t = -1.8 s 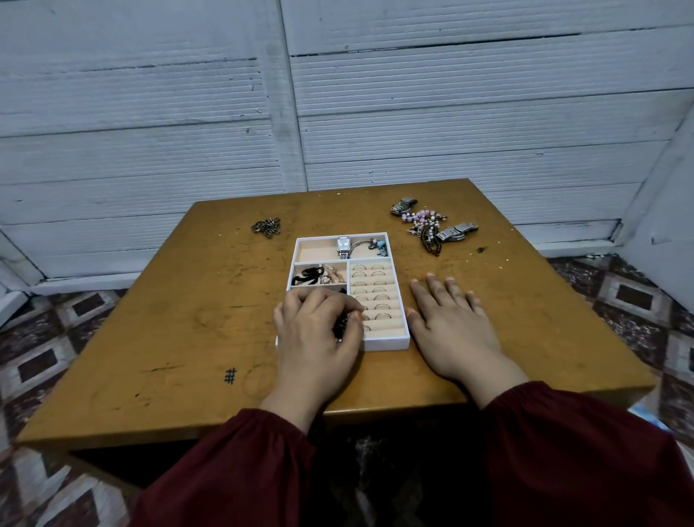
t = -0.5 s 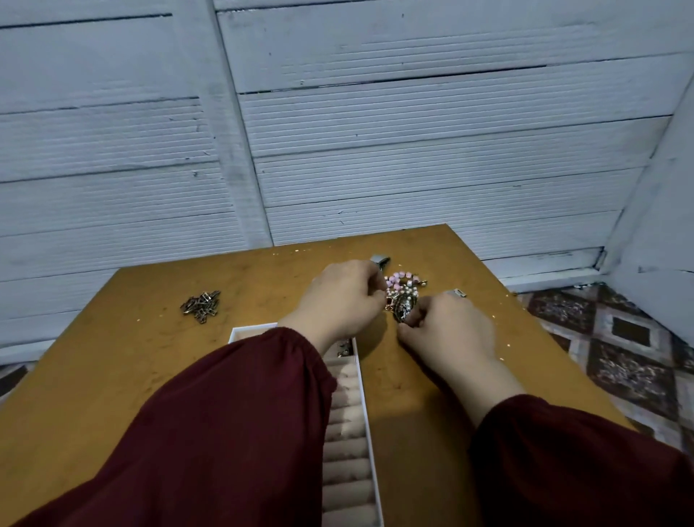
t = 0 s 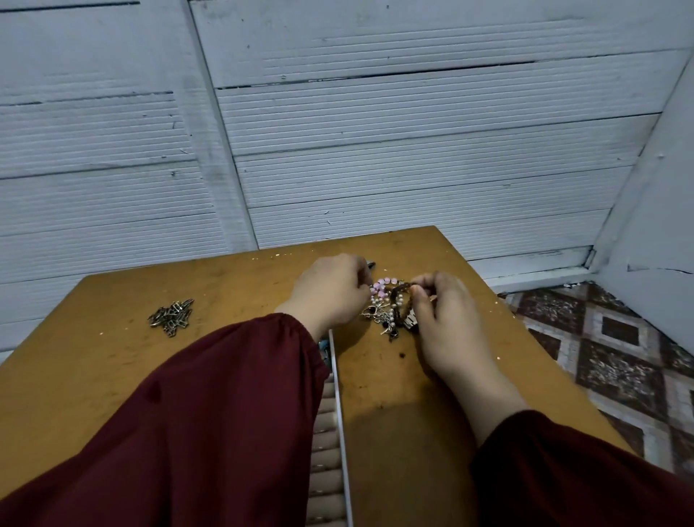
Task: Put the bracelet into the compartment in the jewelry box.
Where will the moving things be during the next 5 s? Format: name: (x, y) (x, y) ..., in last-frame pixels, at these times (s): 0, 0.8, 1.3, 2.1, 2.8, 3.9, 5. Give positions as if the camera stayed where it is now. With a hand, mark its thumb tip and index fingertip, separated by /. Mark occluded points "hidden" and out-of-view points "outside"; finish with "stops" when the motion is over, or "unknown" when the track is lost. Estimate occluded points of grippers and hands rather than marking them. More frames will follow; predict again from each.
dark brown beaded bracelet: (399, 301) (435, 266) (451, 256) (437, 274) (426, 293) (309, 339) (178, 409)
thin pearl bracelet: hidden (405, 292) (420, 289) (411, 270) (373, 267) (236, 316) (138, 406)
left hand: (363, 285)/(371, 284) (403, 303)/(407, 289) (419, 292)/(420, 282) (422, 270)/(419, 274) (375, 245)/(365, 223) (226, 284)/(220, 257) (142, 372)/(108, 357)
right hand: (414, 285)/(410, 285) (458, 246)/(455, 245) (472, 239)/(468, 235) (449, 251)/(441, 246) (431, 264)/(423, 263) (323, 298)/(315, 295) (208, 346)/(189, 349)

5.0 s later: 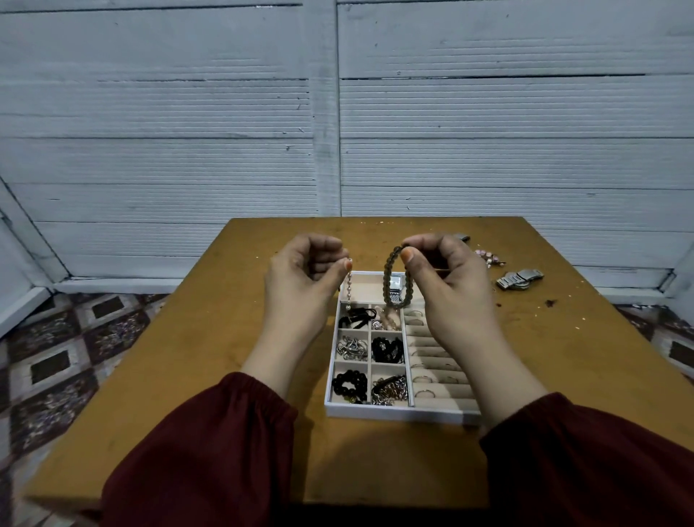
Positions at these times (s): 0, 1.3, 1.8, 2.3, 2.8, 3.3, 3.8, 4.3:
dark brown beaded bracelet: (398, 276) (405, 286) (410, 289) (412, 289) (410, 290) (413, 290) (415, 291) (403, 291)
thin pearl bracelet: (348, 283) (365, 314) (364, 319) (363, 318) (361, 318) hidden hidden hidden
left hand: (348, 264)/(341, 246) (362, 302)/(358, 301) (368, 297)/(361, 304) (362, 305)/(370, 309) (347, 305)/(363, 309) (371, 304)/(371, 305) (364, 312)/(364, 319) (367, 304)/(364, 312)
right hand: (405, 248)/(402, 244) (411, 259)/(412, 255) (417, 263)/(416, 258) (417, 263)/(417, 257) (417, 265)/(417, 258) (419, 265)/(421, 260) (422, 265)/(422, 260) (407, 265)/(410, 261)

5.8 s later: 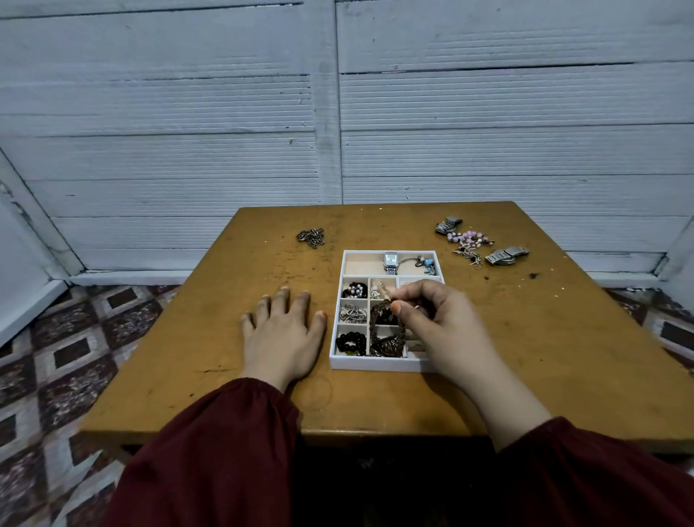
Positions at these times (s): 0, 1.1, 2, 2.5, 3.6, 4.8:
dark brown beaded bracelet: (386, 326) (381, 335) (383, 340) (378, 344) (381, 344) (385, 345)
left hand: (320, 308)/(306, 285) (321, 309)/(305, 288) (321, 309)/(305, 287) (322, 308)/(305, 287) (321, 309)/(305, 287) (376, 234)/(372, 226)
right hand: (394, 304)/(390, 302) (387, 326)/(390, 337) (362, 317)/(360, 305) (376, 329)/(378, 326) (377, 329)/(368, 315) (418, 245)/(404, 242)

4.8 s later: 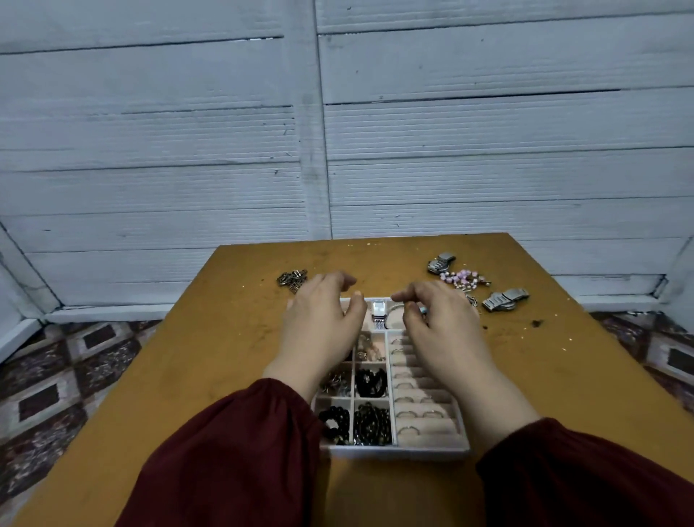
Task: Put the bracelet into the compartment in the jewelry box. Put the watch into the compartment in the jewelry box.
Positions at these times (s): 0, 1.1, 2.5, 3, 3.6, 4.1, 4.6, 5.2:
silver watch with black dial: (440, 263) (449, 258) (445, 260) (447, 257) (428, 258) (421, 245) (373, 242) (365, 294)
silver watch with white dial: (505, 299) (503, 300) (520, 281) (499, 281) (496, 281) (499, 262) (419, 239) (395, 249)
left hand: (359, 288)/(355, 277) (439, 254)/(449, 245) (452, 265)/(433, 258) (453, 256)/(437, 246) (431, 252)/(423, 248) (422, 230)/(420, 238) (366, 233)/(370, 236) (362, 283)/(359, 285)
right hand: (406, 300)/(391, 296) (501, 305)/(492, 283) (502, 281)/(517, 271) (486, 285)/(504, 258) (488, 281)/(503, 255) (489, 265)/(512, 239) (413, 237)/(435, 218) (392, 252)/(412, 231)

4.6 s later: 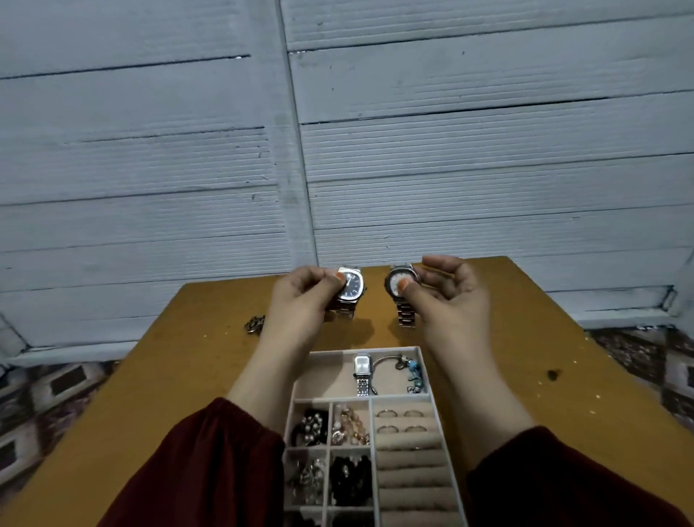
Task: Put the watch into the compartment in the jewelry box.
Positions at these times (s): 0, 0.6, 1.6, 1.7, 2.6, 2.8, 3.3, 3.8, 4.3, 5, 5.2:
silver watch with black dial: (348, 287) (340, 350) (335, 366) (336, 366) (336, 370) (336, 369) (335, 370) (333, 368) (335, 369) (336, 370) (332, 378)
silver watch with white dial: (402, 285) (376, 297) (373, 302) stops
left hand: (339, 277)/(343, 282) (337, 337)/(334, 339) (328, 350)/(331, 348) (326, 350)/(331, 352) (334, 352)/(338, 350) (331, 352)/(334, 356) (327, 351)/(329, 356) (330, 381)/(328, 359) (335, 390)/(329, 358) (332, 338)/(325, 351) (302, 325)/(304, 344)
right hand: (396, 280)/(421, 257) (371, 298)/(395, 272) (369, 300)/(391, 275) (369, 302)/(390, 276) stops

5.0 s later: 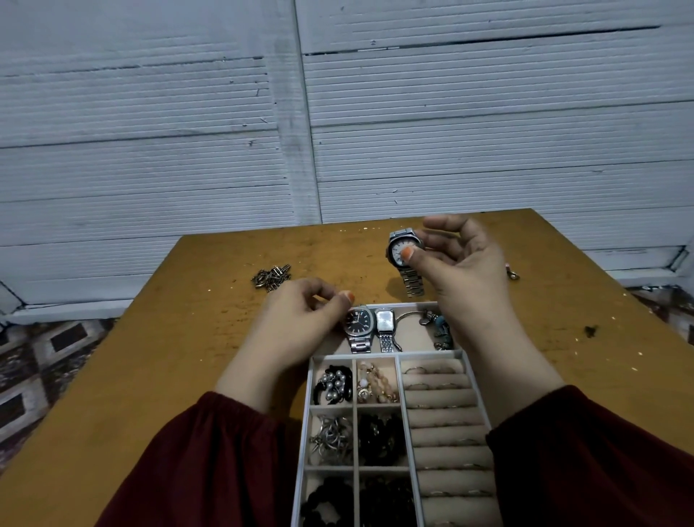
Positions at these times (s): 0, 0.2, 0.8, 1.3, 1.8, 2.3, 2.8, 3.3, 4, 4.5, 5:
silver watch with white dial: (404, 251) (406, 253) (331, 268) (320, 296) (315, 310) (313, 314) (320, 317) (325, 322) stops
left hand: (354, 291)/(345, 305) (321, 276)/(322, 297) (265, 335)/(248, 319) stops
right hand: (400, 249)/(424, 221) (400, 254)/(427, 222) (330, 272)/(350, 227) (320, 300)/(314, 271) (318, 316)/(307, 289) (317, 315)/(317, 304) (320, 306)/(316, 299) (318, 307)/(327, 309) (306, 333)/(320, 307) (311, 347)/(324, 312) (310, 346)/(317, 306)

